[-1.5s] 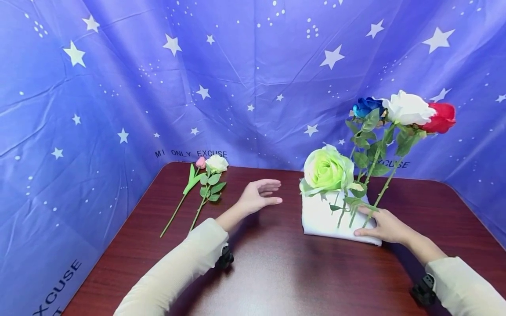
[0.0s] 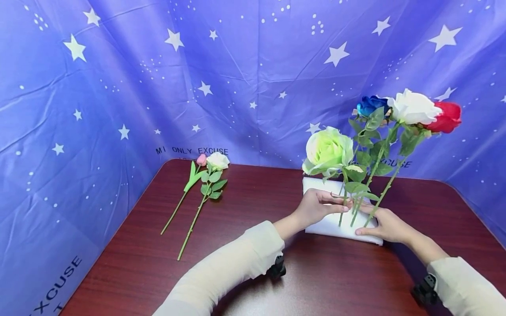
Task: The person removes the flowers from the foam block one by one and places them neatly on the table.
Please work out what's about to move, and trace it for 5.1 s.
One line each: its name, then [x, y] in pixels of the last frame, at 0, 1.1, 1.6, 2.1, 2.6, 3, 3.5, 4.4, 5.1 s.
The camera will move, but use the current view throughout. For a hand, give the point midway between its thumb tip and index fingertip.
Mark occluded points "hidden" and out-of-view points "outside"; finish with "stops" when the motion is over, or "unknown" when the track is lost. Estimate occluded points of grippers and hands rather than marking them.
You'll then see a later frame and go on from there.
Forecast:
light green rose: [341, 173] [328, 159] [313, 156] [294, 160] [277, 164] [266, 168] [254, 175] [235, 186] [227, 191]
left hand: [353, 206] [346, 192] [327, 193] [301, 197] [280, 199] [269, 200] [251, 203] [230, 209] [219, 210]

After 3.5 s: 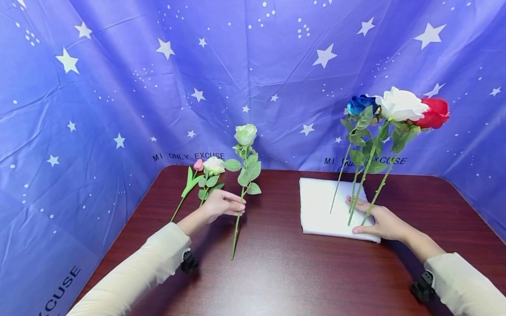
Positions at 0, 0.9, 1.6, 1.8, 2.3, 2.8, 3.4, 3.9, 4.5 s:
light green rose: [245, 177] [227, 189] [219, 194] [218, 195] [218, 199] [214, 198] stops
left hand: [247, 206] [227, 212] [216, 214] [215, 213] [214, 212] [214, 208] [246, 197] [281, 189] [323, 185]

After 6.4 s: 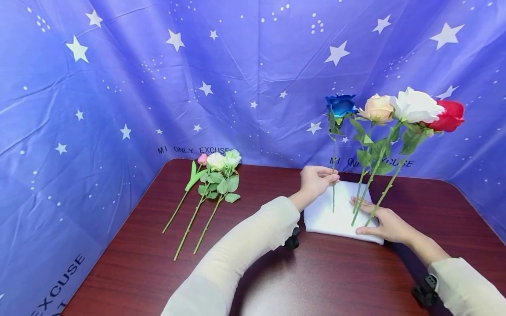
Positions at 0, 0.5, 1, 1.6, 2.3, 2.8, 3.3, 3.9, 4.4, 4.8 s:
blue rose: [335, 147] [331, 148] [333, 148] [332, 148] [330, 149] [335, 149] [336, 145] [309, 144] [293, 163] [281, 177]
left hand: [343, 175] [343, 174] [343, 174] [342, 176] [342, 177] [346, 177] [344, 173] [319, 170] [299, 185] [285, 197]

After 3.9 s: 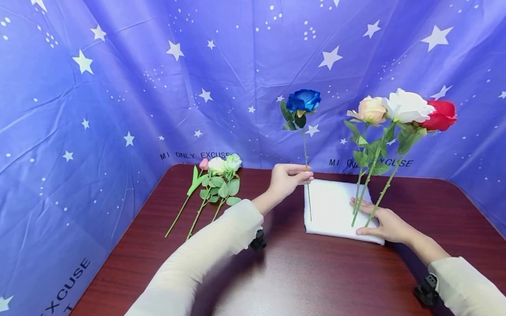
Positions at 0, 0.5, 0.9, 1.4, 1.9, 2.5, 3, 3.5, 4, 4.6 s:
blue rose: [305, 146] [291, 165] [280, 179] [259, 192] [242, 199] [238, 195] stops
left hand: [316, 172] [297, 187] [283, 199] [260, 207] [245, 212] [241, 206] [240, 204] [239, 202] [244, 192] [294, 185]

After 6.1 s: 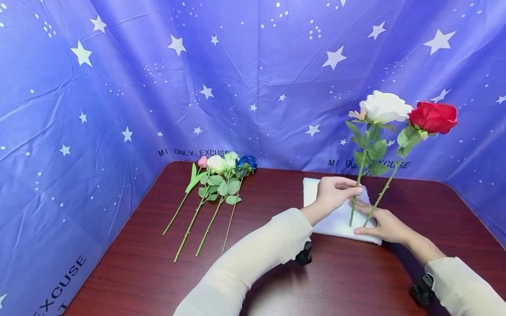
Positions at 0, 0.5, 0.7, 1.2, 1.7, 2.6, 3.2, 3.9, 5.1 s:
large white rose: [365, 151] [352, 151] [349, 152] [351, 152] [350, 151] [340, 147] [323, 155] [304, 177] [260, 203]
left hand: [366, 188] [361, 184] [359, 184] [358, 185] [357, 184] [352, 174] [333, 182] [308, 200] [261, 219]

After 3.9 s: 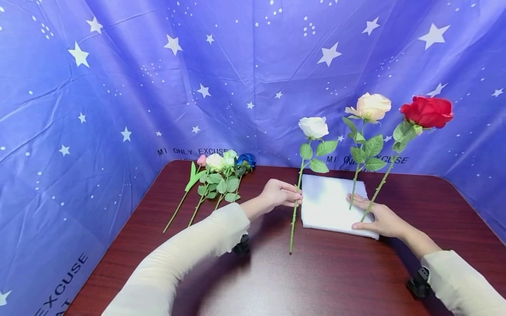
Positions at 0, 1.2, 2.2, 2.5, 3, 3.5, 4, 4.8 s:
large white rose: [301, 174] [259, 200] [254, 195] stops
left hand: [305, 196] [260, 216] [258, 206] [257, 209] [253, 210] [251, 208] [251, 200] [300, 183]

